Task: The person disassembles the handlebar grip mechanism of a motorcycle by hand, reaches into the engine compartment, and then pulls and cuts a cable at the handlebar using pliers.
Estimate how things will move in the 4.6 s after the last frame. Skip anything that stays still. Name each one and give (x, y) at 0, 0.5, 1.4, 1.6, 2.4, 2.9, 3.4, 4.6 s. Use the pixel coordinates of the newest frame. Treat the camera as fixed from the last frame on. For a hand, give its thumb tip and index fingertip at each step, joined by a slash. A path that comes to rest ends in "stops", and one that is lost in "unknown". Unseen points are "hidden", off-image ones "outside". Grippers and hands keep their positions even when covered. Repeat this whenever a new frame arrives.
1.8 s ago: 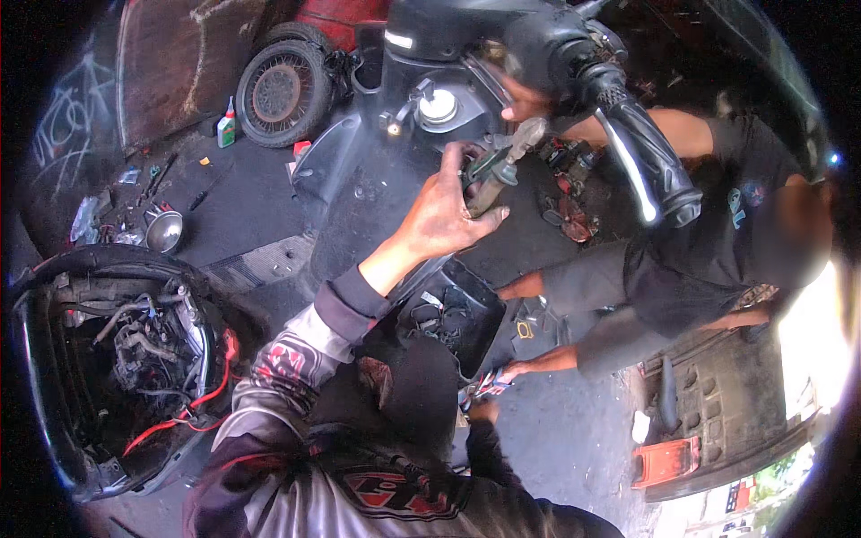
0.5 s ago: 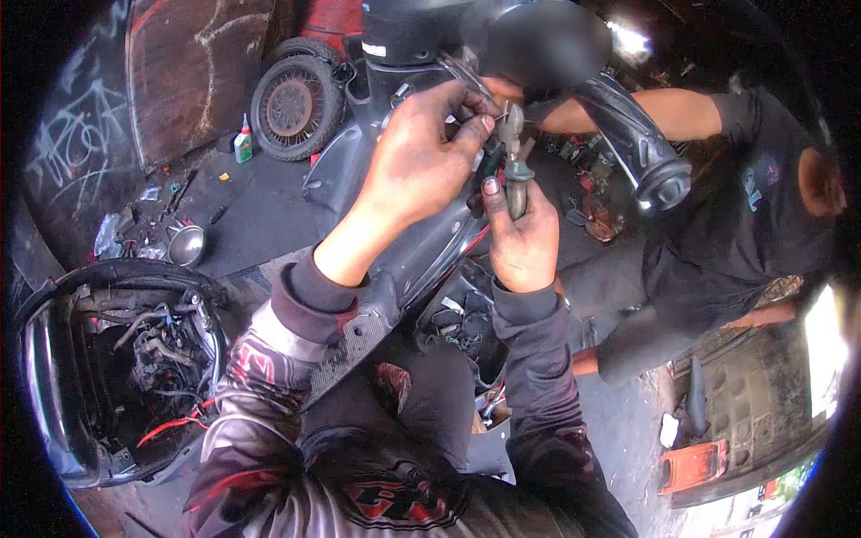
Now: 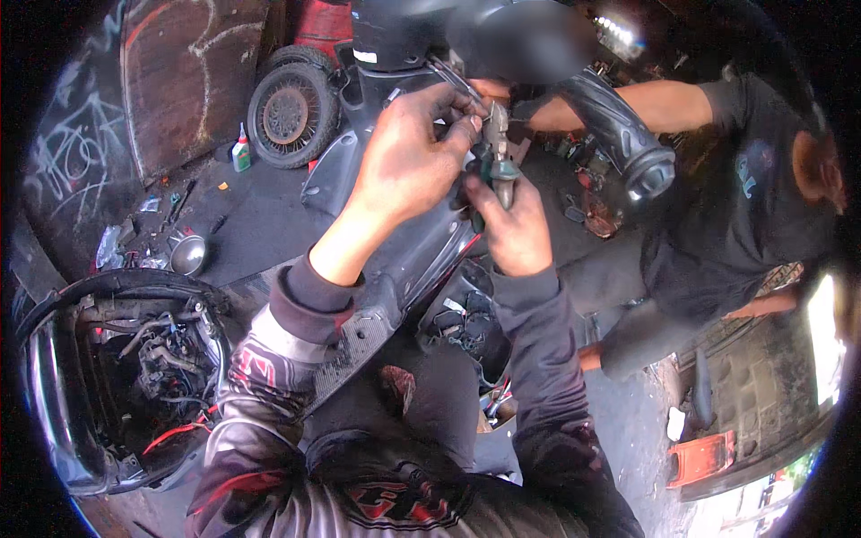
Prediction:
green-handled cutting pliers: (495, 152) (502, 154) (492, 167) (491, 163) (490, 160) (470, 154) (457, 154) (492, 216)
thin steel control cable: (467, 91) (467, 101) (466, 95) (465, 94) (463, 96) hidden hidden (469, 110)
left hand: (474, 125)/(475, 115) (473, 134)/(476, 122) (470, 134)/(467, 124) (467, 133)/(467, 118) (468, 130)/(468, 120) (460, 134)/(464, 120) (432, 126)/(434, 120) (453, 135)/(460, 126)
right hand: (469, 180)/(476, 172) (493, 166)/(507, 161) (472, 200)/(478, 186) (471, 197)/(479, 185) (475, 189)/(485, 184) (463, 179)/(480, 163) (443, 176)/(462, 164) (465, 215)/(486, 185)

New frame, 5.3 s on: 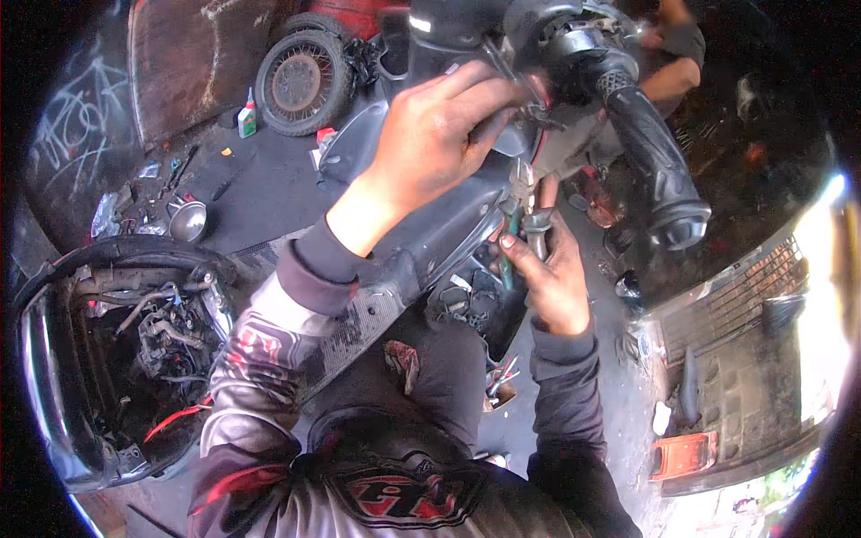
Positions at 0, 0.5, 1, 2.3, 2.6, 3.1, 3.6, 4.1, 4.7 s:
green-handled cutting pliers: (525, 207) (525, 178) (522, 164) (528, 159) (526, 158) (528, 158) (519, 162) (516, 157) (535, 169)
thin steel control cable: (510, 75) (508, 82) (499, 89) (476, 90) (474, 89) (473, 87) (477, 86) (480, 84) (502, 97)
left hand: (505, 115)/(515, 91) (506, 102)/(514, 89) (487, 131)/(492, 126) (481, 129)/(484, 121) (485, 139)/(484, 132) (484, 143)/(497, 117) (480, 137)/(492, 121) (480, 125)/(486, 113) (487, 145)/(492, 139)
right hand: (506, 231)/(516, 223) (505, 220)/(507, 208) (514, 206)/(509, 192) (509, 193)/(513, 174) (510, 182)/(508, 170) (485, 173)/(474, 169) (482, 171)/(478, 162) (487, 177)/(484, 166) (489, 171)/(499, 167)

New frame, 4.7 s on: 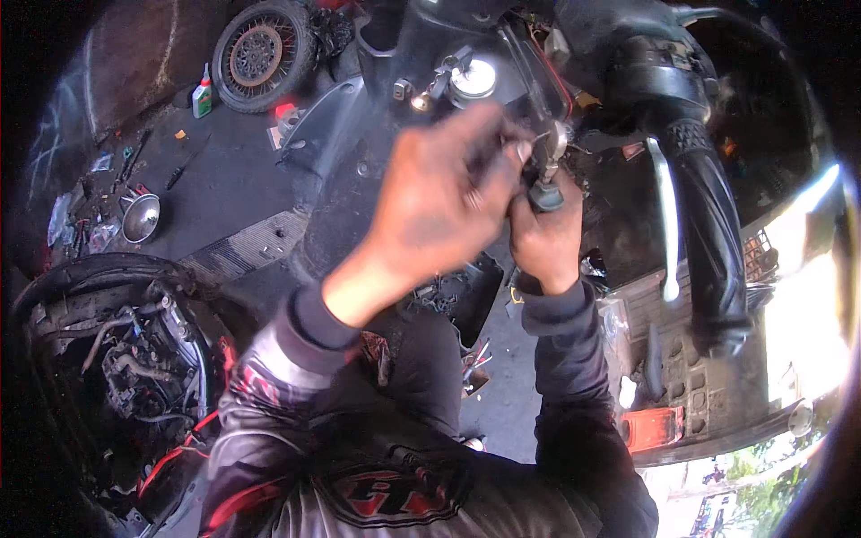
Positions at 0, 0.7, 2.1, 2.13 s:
green-handled cutting pliers: (546, 176) (517, 179) (528, 172) (528, 174)
thin steel control cable: (533, 97) (511, 94) stops
left hand: (509, 152)/(514, 144) (476, 142)/(478, 126) (478, 139)/(489, 119) (478, 139)/(490, 119)
right hand: (494, 175)/(503, 169) (483, 199)/(470, 179) (488, 193)/(498, 173) (488, 193)/(498, 173)

